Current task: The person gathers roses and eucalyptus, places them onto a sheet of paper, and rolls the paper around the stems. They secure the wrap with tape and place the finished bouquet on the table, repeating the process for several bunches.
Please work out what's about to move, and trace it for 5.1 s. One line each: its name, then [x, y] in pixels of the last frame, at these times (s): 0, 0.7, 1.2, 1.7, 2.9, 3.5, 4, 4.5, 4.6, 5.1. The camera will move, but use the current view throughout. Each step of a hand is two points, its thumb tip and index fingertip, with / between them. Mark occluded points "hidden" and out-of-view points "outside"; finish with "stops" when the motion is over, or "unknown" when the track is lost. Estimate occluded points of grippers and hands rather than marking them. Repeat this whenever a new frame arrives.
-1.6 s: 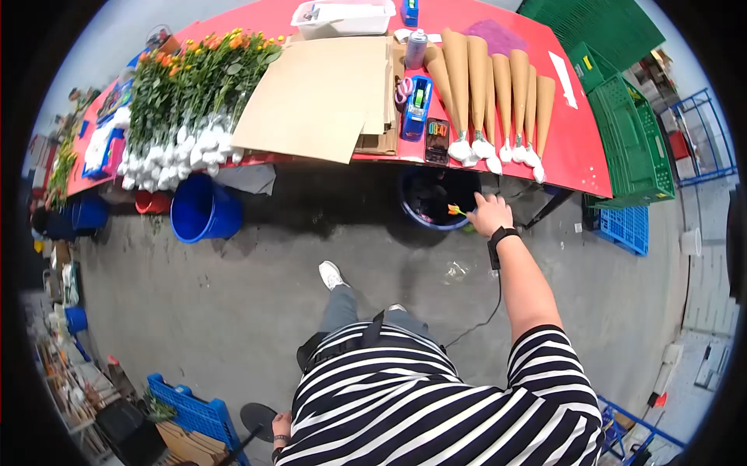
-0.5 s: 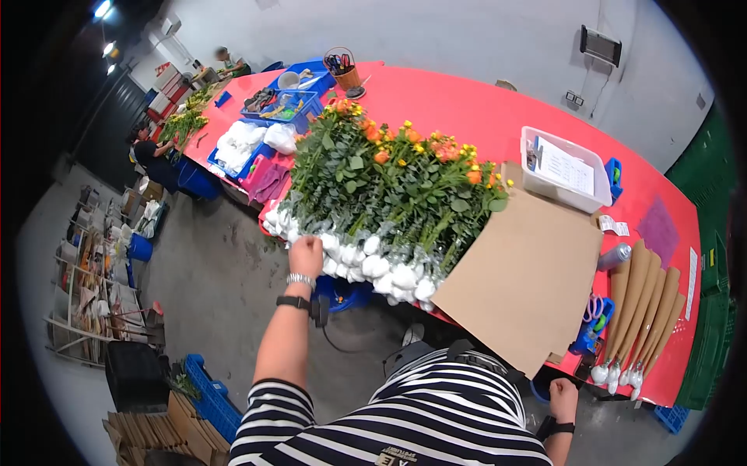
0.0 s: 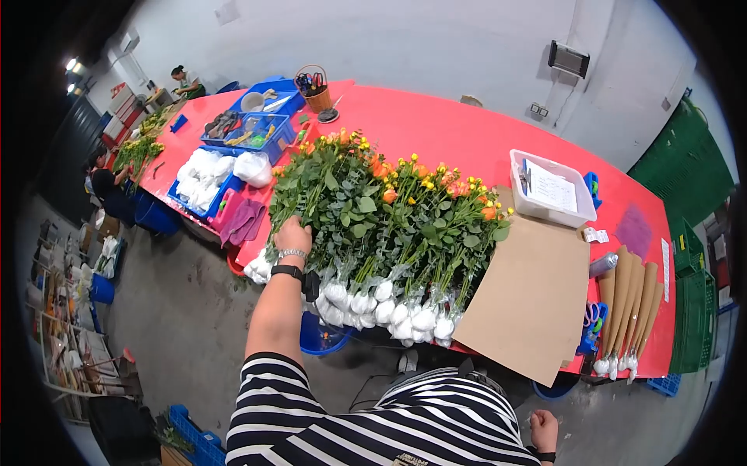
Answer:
rose and eucalyptus bunch: [301, 204] [410, 276] [577, 399] [589, 346] [530, 333] [550, 314] [547, 326] [552, 327] [549, 327] [537, 333]
brown kraft paper sheet: [528, 297] [541, 309] [595, 332] [548, 298] [564, 288] [575, 297] [578, 294] [566, 317] [562, 317] [536, 322]
left hand: [307, 228]/[298, 221] [428, 338]/[431, 324] [548, 378]/[554, 364] [504, 372]/[516, 356] [523, 345]/[523, 340] [521, 358]/[521, 353] [535, 335]/[536, 329] [526, 306]/[519, 306] [527, 306]/[519, 304] [544, 346]/[542, 334]
right hand: [533, 418]/[536, 416] [535, 383]/[535, 374] [571, 403]/[579, 385] [591, 364]/[598, 349] [567, 355]/[570, 340] [578, 347]/[576, 342] [567, 355]/[565, 351] [556, 347]/[564, 332] [548, 346]/[558, 330] [549, 350]/[558, 335]

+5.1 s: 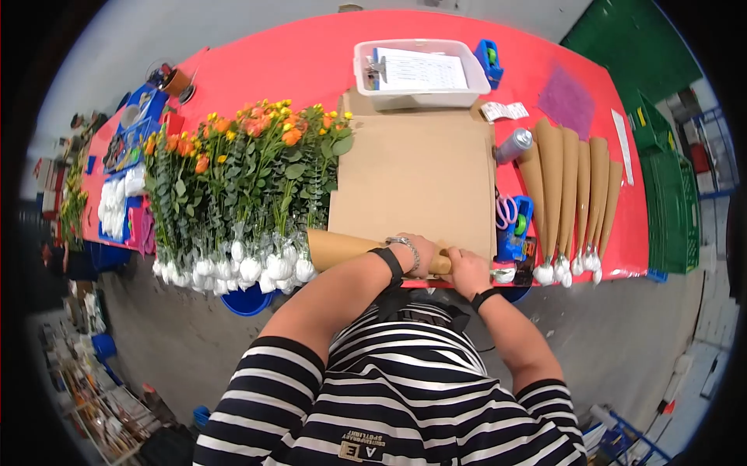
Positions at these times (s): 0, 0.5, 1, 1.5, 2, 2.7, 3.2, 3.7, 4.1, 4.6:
rose and eucalyptus bunch: [403, 259] [410, 260] [397, 260] [399, 263] [413, 260] [447, 280] [435, 288] [436, 275] [473, 256] [497, 274]
brown kraft paper sheet: [373, 254] [374, 257] [363, 256] [360, 253] [382, 253] [433, 280] [421, 291] [427, 287] [468, 267] [486, 290]
left hand: [423, 271]/[421, 255] [421, 280]/[422, 268] [407, 288]/[409, 273] [418, 297]/[413, 279] [433, 294]/[430, 276] [461, 303]/[446, 286] [444, 303]/[437, 286] [440, 297]/[427, 278] [484, 285]/[469, 271] [518, 260]/[518, 297]
right hand: [438, 273]/[448, 252] [453, 269]/[458, 261] [436, 278]/[450, 267] [438, 290]/[453, 283] [456, 287]/[468, 278] [475, 294]/[486, 286] [529, 253]/[527, 250] [524, 262]/[525, 261] [511, 279]/[506, 279] [524, 291]/[531, 283]

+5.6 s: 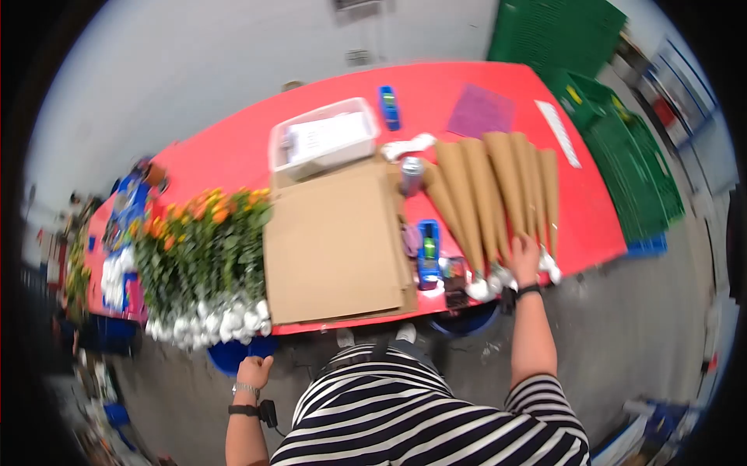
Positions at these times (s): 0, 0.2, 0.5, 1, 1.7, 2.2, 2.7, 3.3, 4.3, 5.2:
rose and eucalyptus bunch: [510, 198] [482, 207] [464, 206] [464, 206] hidden hidden hidden hidden hidden hidden
brown kraft paper sheet: [508, 186] [480, 197] [460, 195] [460, 195] hidden hidden hidden hidden hidden hidden
rose and eucalyptus bunch: hidden hidden [141, 284] [140, 281] [147, 281] [265, 255] [293, 257] [286, 284] [305, 265] [303, 295]
brown kraft paper sheet: [330, 250] [330, 250] [330, 250] [330, 250] [305, 255] [279, 256] [296, 249] [301, 255] [314, 267] [299, 298]
left hand: [270, 357]/[263, 367] [235, 352]/[233, 361] [185, 321]/[187, 323] [157, 292]/[153, 290] [187, 321]/[185, 307] [299, 314]/[312, 299] [341, 306]/[345, 294] [306, 319]/[301, 319] [303, 261]/[295, 261] [325, 307]/[330, 299]
right hand: [515, 240]/[518, 235] [468, 275]/[468, 273] [402, 333]/[406, 326] [383, 371]/[393, 365] [304, 328]/[309, 317] [319, 323]/[310, 314] [348, 300]/[340, 291] [355, 283]/[353, 274] [343, 284]/[343, 262] [359, 301]/[362, 289]

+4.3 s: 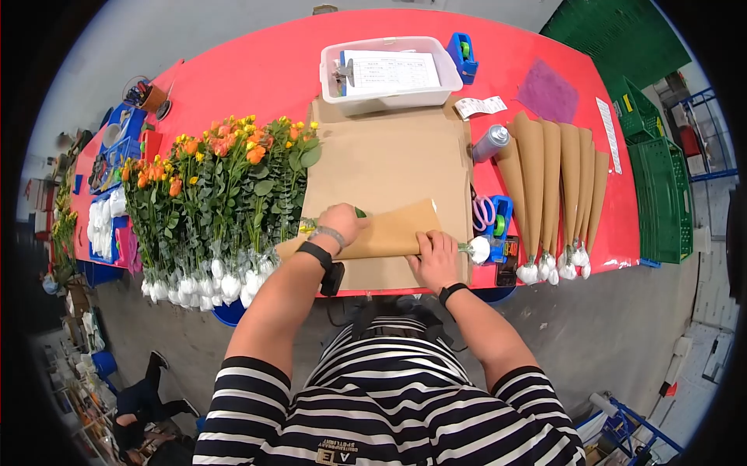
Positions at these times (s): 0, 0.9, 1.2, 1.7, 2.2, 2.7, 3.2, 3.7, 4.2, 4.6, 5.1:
rose and eucalyptus bunch: [385, 236] [381, 268] [377, 275] [383, 280] [389, 276] [398, 269] [399, 285] [419, 279] [456, 264] [470, 284] [504, 262]
brown kraft paper sheet: [379, 231] [356, 266] [354, 271] [352, 275] [356, 266] [369, 253] [365, 286] [389, 284] [435, 271] [443, 297] [490, 238]
left hand: [363, 221]/[350, 219] [391, 282]/[393, 270] [394, 282]/[395, 265] [398, 303]/[391, 277] [403, 306]/[398, 286] [412, 295]/[410, 275] [390, 297]/[384, 278] [411, 290]/[401, 271] [455, 284]/[442, 268] [467, 261]/[467, 300] [514, 313]/[525, 296]
right hand: [413, 256]/[421, 232] [426, 276]/[433, 264] [424, 285]/[430, 273] [427, 289]/[438, 281] [432, 286]/[443, 274] [434, 292]/[445, 287] [510, 243]/[515, 240] [494, 273]/[491, 278] [467, 274]/[472, 279] [488, 289]/[495, 282] [505, 308]/[515, 286]

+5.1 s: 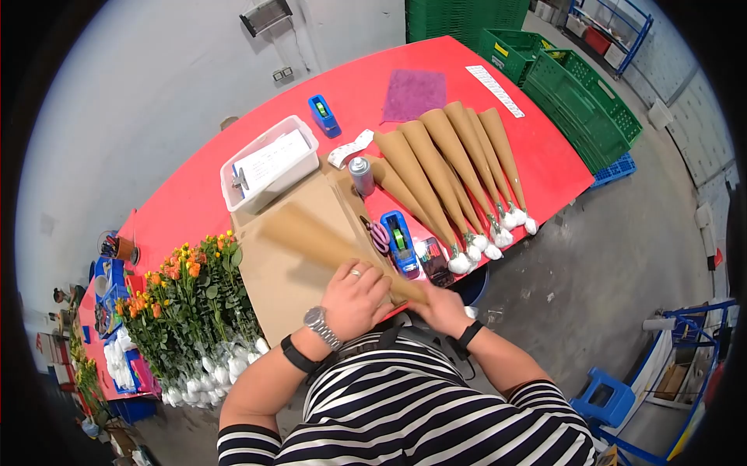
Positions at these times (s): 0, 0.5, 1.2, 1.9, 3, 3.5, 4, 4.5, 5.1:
rose and eucalyptus bunch: [368, 268] [459, 168] [472, 152] [473, 154] [473, 154] [473, 154] hidden hidden hidden
brown kraft paper sheet: [344, 256] [452, 158] [465, 139] [467, 143] [467, 143] [467, 143] hidden hidden hidden
rose and eucalyptus bunch: hidden hidden hidden hidden [186, 318] [320, 333] [292, 306] [276, 293] [306, 312]
left hand: [387, 307]/[383, 288] [296, 366]/[286, 361] [299, 427]/[303, 429] [186, 355]/[188, 354] [211, 368]/[209, 358] [300, 358]/[307, 344] [332, 339]/[329, 328] [326, 337]/[325, 321] [306, 345]/[300, 343]
right hand: [410, 306]/[414, 282] [468, 204]/[477, 195] [475, 199]/[477, 186] [438, 295]/[442, 293] [393, 331]/[396, 329] [347, 364]/[334, 351] [347, 328]/[338, 321] [332, 302]/[326, 290] [346, 302]/[346, 300]

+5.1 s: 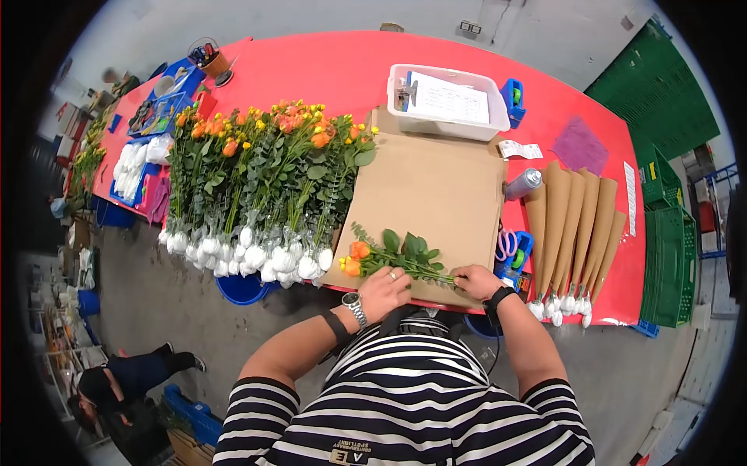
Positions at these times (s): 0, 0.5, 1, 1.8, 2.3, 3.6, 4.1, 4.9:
rose and eucalyptus bunch: [406, 262] [430, 250] [434, 247] [419, 270] [414, 283] [459, 295] [450, 297] [454, 292]
brown kraft paper sheet: [423, 221] [419, 252] [406, 240] [391, 266] [391, 274] [413, 270] [399, 270] [412, 286]
left hand: [407, 302]/[402, 296] [408, 238]/[400, 239] [430, 258]/[427, 236] [414, 287]/[416, 277] [407, 302]/[408, 288] [461, 321]/[452, 292] [469, 320]/[463, 299] [453, 304]/[436, 291]
right hand: [454, 282]/[451, 279] [493, 263]/[498, 251] [447, 261]/[460, 240] [454, 280]/[460, 270] [441, 297]/[457, 284] [478, 323]/[490, 317] [468, 322]/[480, 313] [516, 275]/[523, 273]

